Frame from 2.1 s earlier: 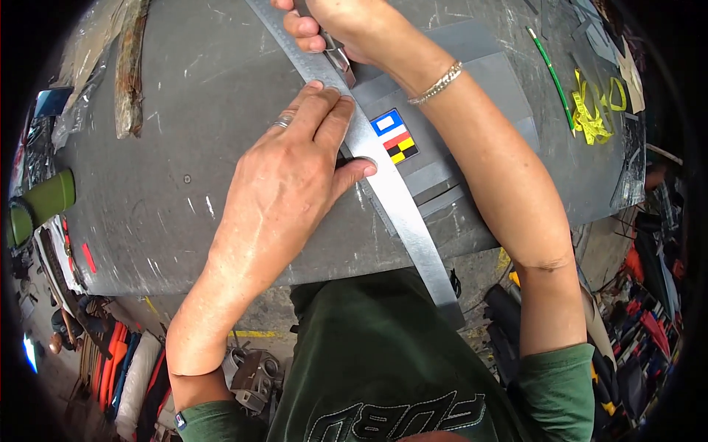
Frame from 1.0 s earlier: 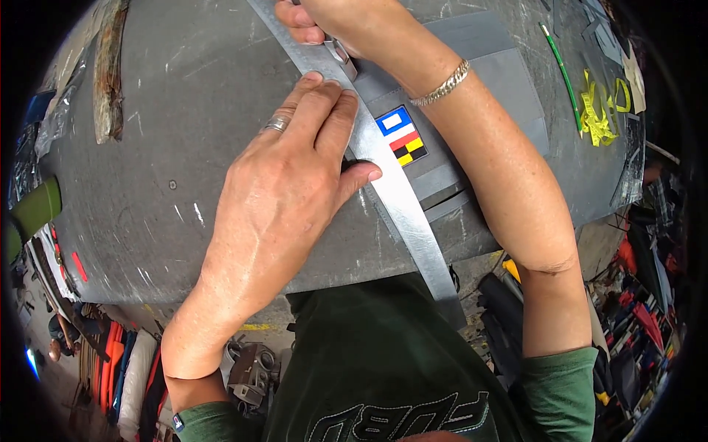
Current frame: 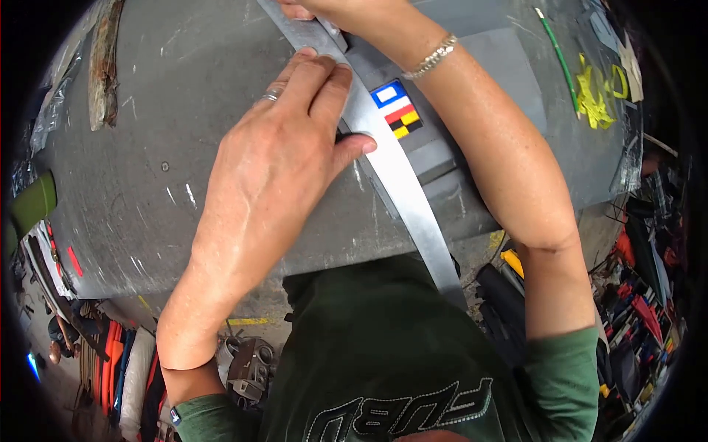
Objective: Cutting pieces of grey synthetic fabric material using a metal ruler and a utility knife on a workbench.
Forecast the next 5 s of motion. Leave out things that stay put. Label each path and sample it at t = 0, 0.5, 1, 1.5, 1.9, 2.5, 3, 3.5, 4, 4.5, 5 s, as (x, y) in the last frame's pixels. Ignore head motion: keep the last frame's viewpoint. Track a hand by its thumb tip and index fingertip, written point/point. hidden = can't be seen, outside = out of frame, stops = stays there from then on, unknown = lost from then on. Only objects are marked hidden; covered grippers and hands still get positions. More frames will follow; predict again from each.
long metal ruler: (368, 124) (356, 137) (467, 22) (513, 38) (553, 118) stops
red and black utility knife: (331, 30) (503, 205) (548, 193) (571, 143) (586, 166) stops
grey fabric panel with flag patch: (437, 116) (437, 116) (437, 116) (426, 134) (419, 179) (420, 184) (423, 173) (381, 208) (384, 191) (378, 193) (408, 240)
narrow grey fabric strip: hidden hidden hidden hidden hidden (377, 95) (398, 65) (483, 147) (526, 112) (460, 100) (436, 259)
left hand: (370, 143)/(350, 72) (352, 126)/(338, 72) (359, 99)/(299, 34) (339, 55)/(305, 30) (327, 67)/(302, 33) (349, 85)/(318, 31) (328, 101)/(303, 52) (340, 109)/(304, 49) (437, 112)/(431, 98) (416, 105)/(403, 96) (401, 301)/(398, 293)
right hand: outside (447, 226)/(503, 179) (536, 183)/(563, 189) (548, 128)/(577, 114) (385, 108)/(383, 75) (386, 108)/(389, 94) (469, 47)/(465, 44) (546, 94)/(531, 89) (553, 72)/(536, 60) (448, 116)/(467, 94) (452, 248)/(441, 228)

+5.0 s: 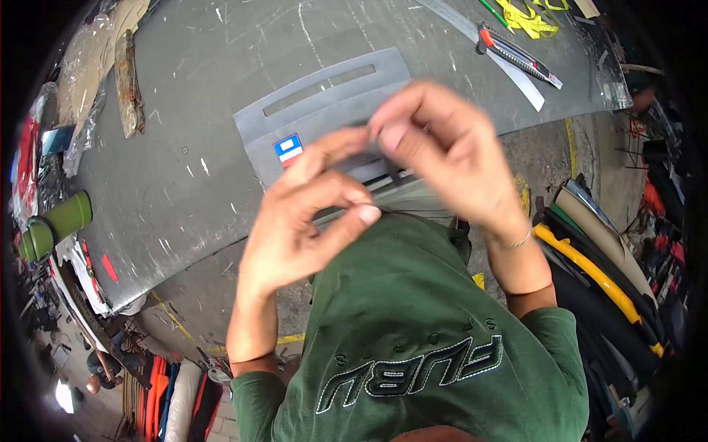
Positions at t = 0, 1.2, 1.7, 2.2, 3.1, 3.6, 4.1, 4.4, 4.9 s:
red and black utility knife: (518, 56) (518, 56) (546, 89) (525, 140) (393, 156) (387, 157) (383, 153) stops
grey fabric panel with flag patch: (330, 119) (330, 119) (361, 132) (333, 86) (342, 78) (324, 77) stops
right hand: (390, 134)/(376, 122) (520, 44)/(528, 29) (540, 74)/(554, 76) (518, 142)/(535, 94) (410, 176)/(402, 135) (410, 172)/(390, 137) (408, 170)/(384, 136) stops

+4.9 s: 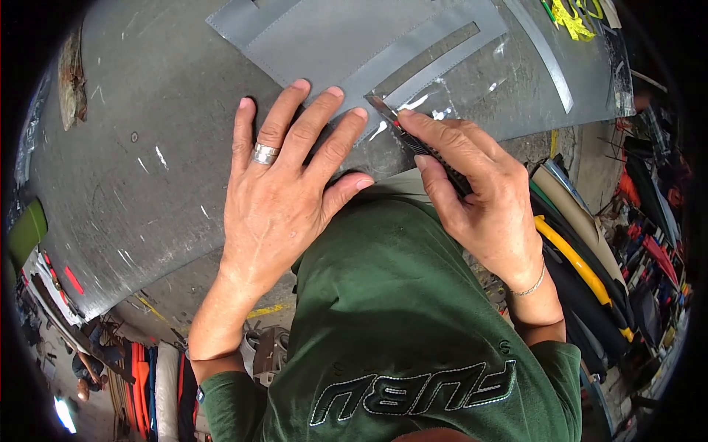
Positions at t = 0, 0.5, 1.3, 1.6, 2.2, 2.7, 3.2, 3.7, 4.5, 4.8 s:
red and black utility knife: (418, 147) (417, 148) (413, 146) (413, 147) (446, 140) (398, 121) (429, 106) (520, 176) (472, 167) (472, 163)
grey fabric panel with flag patch: (352, 31) (352, 32) (351, 32) (353, 30) (370, 80) (359, 74) (371, 75) (368, 68) (328, 32) (338, 37)
left hand: (366, 182)/(361, 118) (369, 185)/(364, 118) (368, 182)/(363, 119) (365, 180)/(363, 118) (346, 193)/(353, 166) (322, 156)/(294, 138) (341, 152)/(305, 122) (300, 150)/(272, 121) (235, 37)/(292, 6) (266, 42)/(304, 6)
right hand: (434, 165)/(413, 120) (435, 165)/(410, 122) (441, 168)/(410, 120) (444, 168)/(413, 121) (414, 165)/(433, 135) (375, 159)/(395, 137) (376, 141)/(405, 113) (504, 174)/(512, 154) (458, 162)/(455, 155) (456, 157)/(453, 151)

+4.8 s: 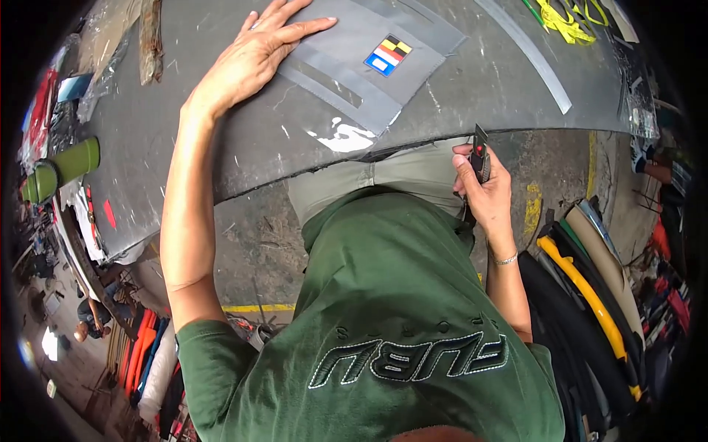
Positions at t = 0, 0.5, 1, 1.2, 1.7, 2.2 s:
red and black utility knife: (478, 166) (473, 162) (595, 82) (653, 130) (616, 98) (523, 114)
grey fabric panel with flag patch: (354, 46) (366, 35) hidden hidden hidden (336, 73)
left hand: (300, 47)/(330, 23) outside unknown
right hand: (458, 156)/(458, 152) (445, 152)/(445, 147) (592, 22)/(568, 6) unknown

